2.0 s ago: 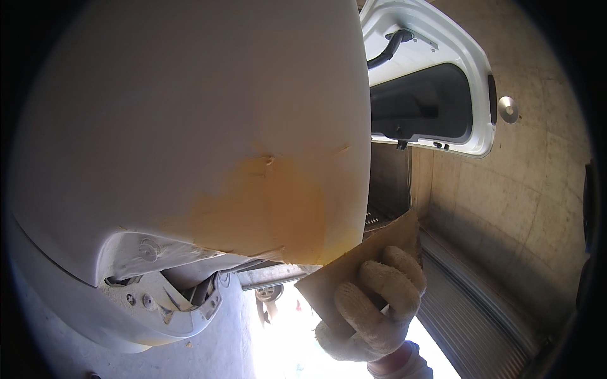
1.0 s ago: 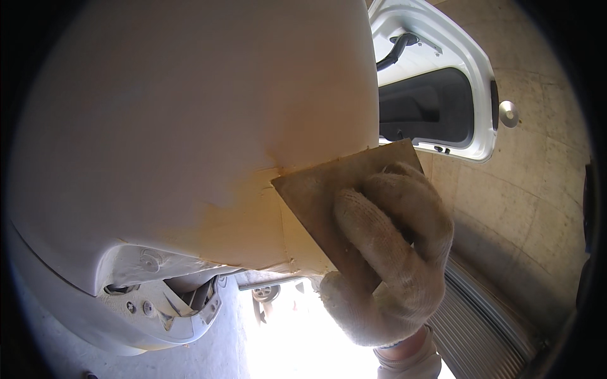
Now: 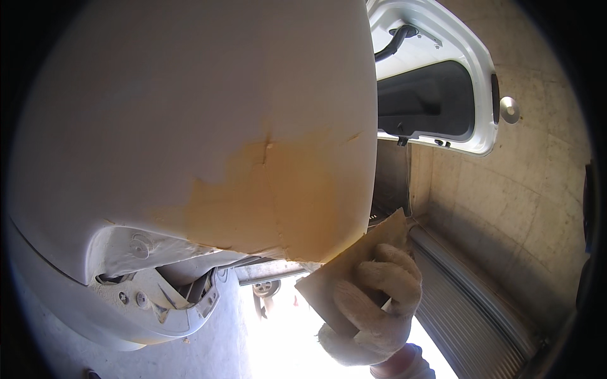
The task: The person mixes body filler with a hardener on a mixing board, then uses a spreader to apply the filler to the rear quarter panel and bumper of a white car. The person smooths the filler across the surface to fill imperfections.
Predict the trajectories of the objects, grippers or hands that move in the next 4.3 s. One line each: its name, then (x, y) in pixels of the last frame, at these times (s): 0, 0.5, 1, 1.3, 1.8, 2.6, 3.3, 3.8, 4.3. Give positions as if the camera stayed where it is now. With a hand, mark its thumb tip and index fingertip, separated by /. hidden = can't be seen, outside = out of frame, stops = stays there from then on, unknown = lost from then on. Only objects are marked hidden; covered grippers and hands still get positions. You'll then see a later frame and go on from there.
flat rectangular metal spreader: (355, 265) (345, 172) (347, 242) (345, 263) (352, 196) (335, 192) (351, 225) (321, 186) (329, 319)
right hand: (311, 316)/(324, 295) (316, 243)/(304, 212) (323, 297)/(309, 262) (317, 308)/(308, 288) (308, 274)/(290, 234) (295, 269)/(262, 231) (292, 293)/(270, 280) (274, 272)/(243, 227) (253, 334)/(257, 340)

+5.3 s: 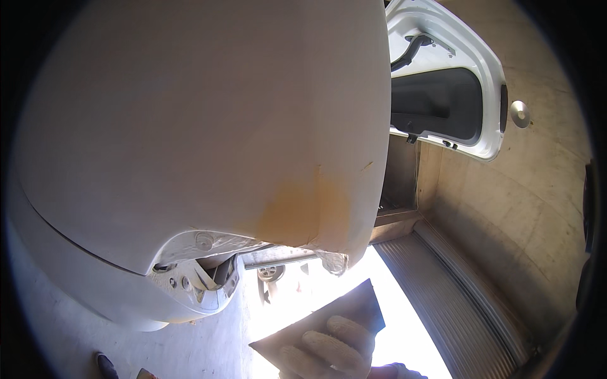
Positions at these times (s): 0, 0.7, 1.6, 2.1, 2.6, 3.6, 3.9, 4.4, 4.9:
flat rectangular metal spreader: (324, 328) (305, 372) (320, 304) (372, 179) (357, 203) (386, 159) (430, 224) hidden hidden
wide putty knife loaded with filler: (146, 374) hidden hidden hidden (150, 376) outside hidden hidden hidden
right hand: (290, 364)/(291, 353) outside (287, 314)/(286, 322) (356, 245)/(357, 209) (351, 246)/(334, 224) (369, 208)/(380, 161) (420, 280)/(433, 243) unknown

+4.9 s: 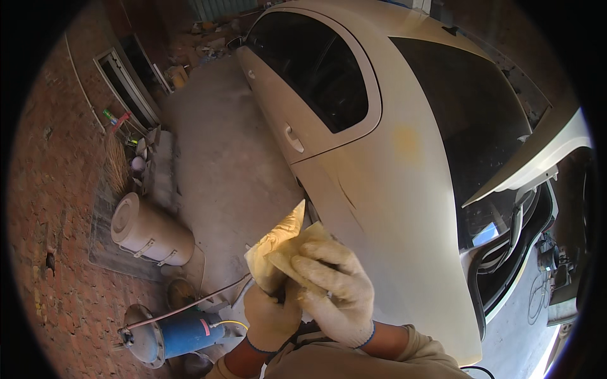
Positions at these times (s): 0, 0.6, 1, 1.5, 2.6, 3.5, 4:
flat rectangular metal spreader: (303, 254) (356, 213) (391, 242) (410, 157) (407, 161) (401, 178) (387, 170)
wide putty knife loaded with filler: (273, 248) (236, 173) (288, 87) (347, 27) hidden hidden hidden
left hand: (303, 284)/(289, 266) (248, 190)/(248, 197) (292, 109)/(289, 113) (344, 49)/(348, 50) (370, 17)/(372, 24) (370, 18)/(368, 27) (370, 20)/(366, 30)
right hand: (299, 299)/(293, 271) (383, 208)/(365, 209) (395, 246)/(408, 249) (394, 160)/(410, 143) (389, 158)/(407, 149) (386, 175)/(404, 165) (372, 166)/(393, 159)

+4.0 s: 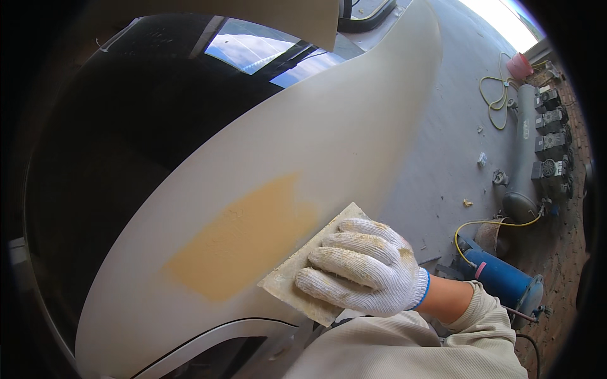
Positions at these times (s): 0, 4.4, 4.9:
flat rectangular metal spreader: (318, 263) (293, 258) (262, 266)
right hand: (322, 291)/(297, 272) (309, 284)/(271, 275) (280, 287)/(233, 279)

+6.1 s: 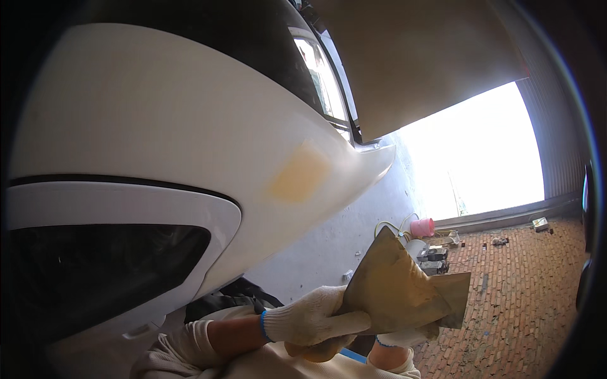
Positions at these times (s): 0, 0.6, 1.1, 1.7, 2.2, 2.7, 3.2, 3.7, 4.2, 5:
flat rectangular metal spreader: (448, 298) (347, 239) (297, 178) (327, 190) (319, 229) (299, 276) (342, 254) (357, 216) (295, 166) (309, 163)
wide putty knife loaded with filler: (391, 289) (326, 283) (132, 318) (177, 319) (191, 327) (225, 282) (145, 295) (122, 313) hidden hidden
left hand: (369, 320)/(366, 320) (300, 317)/(297, 319) (167, 335)/(152, 297) (199, 332)/(177, 303) (197, 326)/(184, 311) (248, 309)/(232, 292) (173, 308)/(142, 274) (65, 329)/(78, 325) (61, 320)/(76, 322) (67, 305)/(81, 309)
right hand: (437, 277)/(438, 250) (341, 251)/(338, 235) (304, 198)/(299, 168) (330, 205)/(335, 177) (308, 247)/(320, 218) (292, 300)/(284, 289) (358, 264)/(351, 240) (367, 242)/(368, 217) (274, 205)/(279, 170) (282, 192)/(299, 158)

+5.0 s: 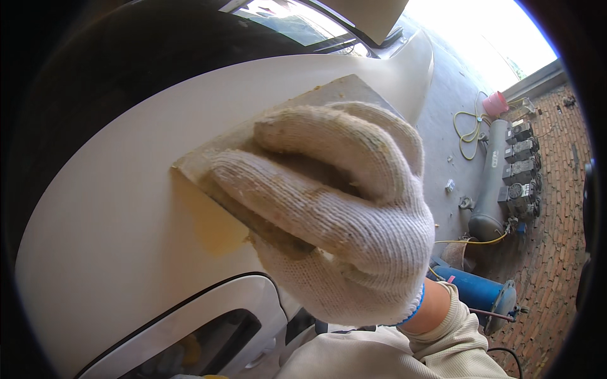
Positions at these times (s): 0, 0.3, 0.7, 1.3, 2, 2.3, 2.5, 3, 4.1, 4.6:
flat rectangular metal spreader: (289, 156) (299, 215) (303, 157) (297, 230) (284, 153) (333, 193) (455, 198) (455, 269) (436, 263) (385, 368)
wide putty knife loaded with filler: hidden hidden outside outside outside outside outside (410, 286) (374, 285) (342, 351)
left hand: outside outside outside outside outside outside outside (402, 313)/(398, 311) (385, 306)/(380, 298) (351, 371)/(347, 362)
right hand: (282, 221)/(249, 177) (269, 277)/(233, 254) (291, 221)/(261, 168) (271, 290)/(233, 260) (313, 211)/(286, 165) (335, 246)/(320, 188) (467, 234)/(453, 189) (490, 292)/(460, 270) (439, 274)/(438, 260) outside

